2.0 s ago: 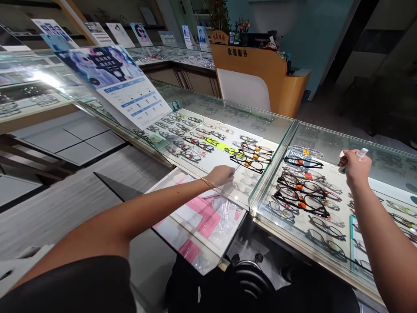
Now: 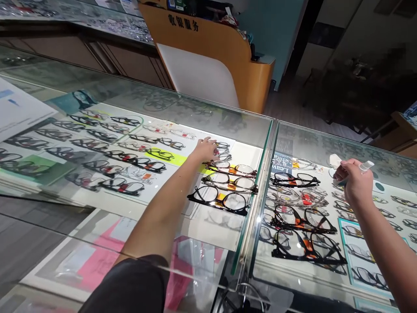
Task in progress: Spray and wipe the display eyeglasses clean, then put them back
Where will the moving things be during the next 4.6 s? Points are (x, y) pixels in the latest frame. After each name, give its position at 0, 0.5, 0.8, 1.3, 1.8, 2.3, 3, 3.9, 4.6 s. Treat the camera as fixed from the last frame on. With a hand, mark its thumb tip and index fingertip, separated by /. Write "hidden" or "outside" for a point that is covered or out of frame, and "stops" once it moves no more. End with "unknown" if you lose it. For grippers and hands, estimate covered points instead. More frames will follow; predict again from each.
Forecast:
small spray bottle: (364, 167) (363, 167) (362, 167) (354, 164) (343, 160) (342, 158) (342, 160) stops
thin dark eyeglasses with yellow tag: (222, 148) (226, 153) (228, 155) (221, 168) (211, 187) (198, 285) (245, 143) (245, 135) (247, 136)
left hand: (217, 159)/(216, 151) (223, 160)/(219, 156) (224, 159)/(221, 158) unknown
right hand: (338, 162)/(349, 172) (336, 163)/(347, 172) (336, 162)/(345, 172) (330, 158)/(339, 168) (325, 156)/(332, 164) (323, 153)/(331, 162) (324, 154)/(331, 163) stops

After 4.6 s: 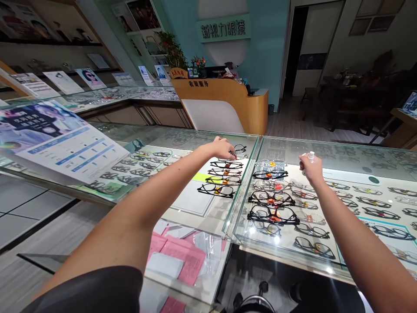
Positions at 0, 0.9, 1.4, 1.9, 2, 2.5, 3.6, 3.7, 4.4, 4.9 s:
small spray bottle: (311, 157) (311, 157) (311, 158) (309, 157) (308, 157) (307, 156) (311, 155) (311, 154) (281, 165) (263, 146)
black round eyeglasses with orange tag: (273, 215) (273, 215) (273, 215) (273, 215) (273, 215) (280, 204) (288, 173) (290, 161) (284, 164) (278, 154)
left hand: (235, 158)/(232, 158) (235, 150)/(238, 144) (230, 148)/(236, 145) (276, 213)/(276, 186) (279, 220)/(278, 190) (277, 205)/(278, 184) (288, 171)/(281, 173) (289, 162)/(284, 166) (285, 164)/(286, 165) (281, 155)/(272, 158)
right hand: (297, 156)/(303, 161) (297, 155)/(303, 162) (298, 156)/(303, 162) (297, 155)/(302, 161) (296, 155)/(302, 160) (295, 154)/(301, 159) (299, 153)/(304, 156) (299, 153)/(304, 156) (274, 168)/(274, 162) (278, 164)/(277, 164)

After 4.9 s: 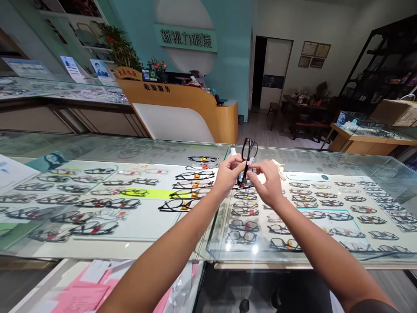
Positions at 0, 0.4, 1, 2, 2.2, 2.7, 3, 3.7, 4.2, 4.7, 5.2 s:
small spray bottle: (233, 155) (236, 156) (235, 157) (238, 156) (242, 160) (234, 155) (240, 158) (239, 162) (241, 163) (229, 165) (232, 168)
black round eyeglasses with orange tag: (248, 161) (252, 160) (252, 160) (256, 160) (258, 165) (253, 158) (261, 160) (267, 157) (266, 159) (260, 162) (260, 162)
left hand: (251, 162)/(243, 166) (253, 165)/(247, 163) (251, 165)/(248, 165) (253, 167)/(250, 169) (255, 172)/(252, 174) (252, 163)/(249, 167) (256, 167)/(254, 169) (249, 165)/(240, 147) (247, 154)/(248, 154) (219, 140)/(228, 173) (225, 139)/(237, 165)
right hand: (249, 170)/(248, 171) (254, 164)/(254, 171) (262, 159)/(259, 162) (269, 165)/(272, 151) (275, 160)/(279, 148) (260, 165)/(261, 160) (250, 174)/(247, 160) (254, 167)/(252, 158) (254, 168)/(252, 159) (253, 172)/(247, 166) (254, 172)/(246, 166)

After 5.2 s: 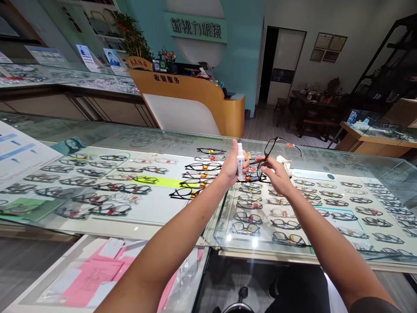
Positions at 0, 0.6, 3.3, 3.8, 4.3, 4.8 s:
small spray bottle: (240, 161) (242, 158) hidden (178, 157) stops
black round eyeglasses with orange tag: (268, 156) (262, 159) (269, 158) (291, 152) stops
left hand: (235, 132)/(245, 158) (243, 140)/(248, 159) unknown
right hand: (261, 166)/(254, 160) (257, 171)/(249, 167) (266, 159)/(259, 161) (287, 145)/(281, 151) (286, 145)/(283, 156) (280, 150)/(279, 159)

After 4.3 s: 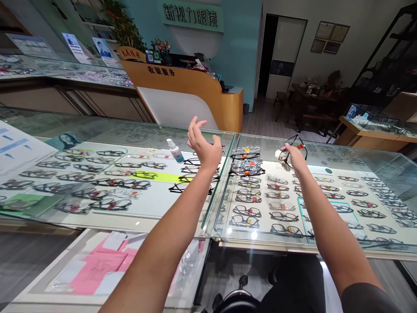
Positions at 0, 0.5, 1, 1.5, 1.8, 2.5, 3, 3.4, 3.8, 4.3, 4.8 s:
beige cleaning cloth: (282, 156) (280, 158) (279, 157) (278, 159) (278, 158) (280, 154) (266, 171) (259, 170) (251, 165) (247, 164) (247, 162)
black round eyeglasses with orange tag: (291, 149) (288, 149) (287, 149) (285, 149) (285, 149) (289, 139) (278, 143) (278, 145) (271, 148) (263, 152) (261, 153)
left hand: (214, 140)/(207, 123) (214, 140)/(211, 127) (215, 140)/(213, 128) (214, 140)/(214, 131) (214, 140)/(215, 133) (247, 151)/(247, 145) (265, 167)/(261, 169) (263, 162)/(263, 163) (259, 155)/(262, 154) (256, 155)/(253, 158) (255, 154)/(251, 158)
right hand: (285, 139)/(282, 151) (279, 144)/(277, 154) (277, 147)/(280, 156) (272, 148)/(277, 158) (272, 148)/(277, 157) (282, 145)/(276, 141) (276, 150)/(266, 147) (276, 145)/(268, 147) (269, 148)/(261, 155) (257, 156)/(254, 161) (254, 157)/(252, 162)

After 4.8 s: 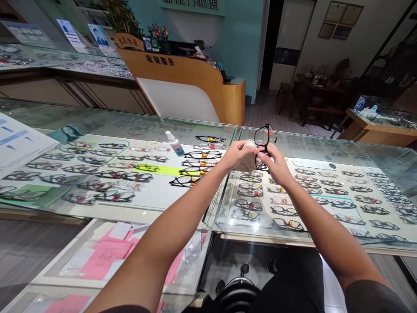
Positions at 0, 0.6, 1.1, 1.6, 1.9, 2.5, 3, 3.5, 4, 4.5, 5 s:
left hand: (257, 148)/(253, 152) (257, 149)/(253, 151) (257, 150)/(252, 151) (262, 154)/(250, 155) (262, 149)/(256, 151) (264, 152)/(258, 149) stops
right hand: (256, 151)/(254, 156) (260, 147)/(257, 153) (259, 148)/(258, 153) (250, 160)/(257, 162) (256, 153)/(259, 154) (254, 155)/(260, 157) stops

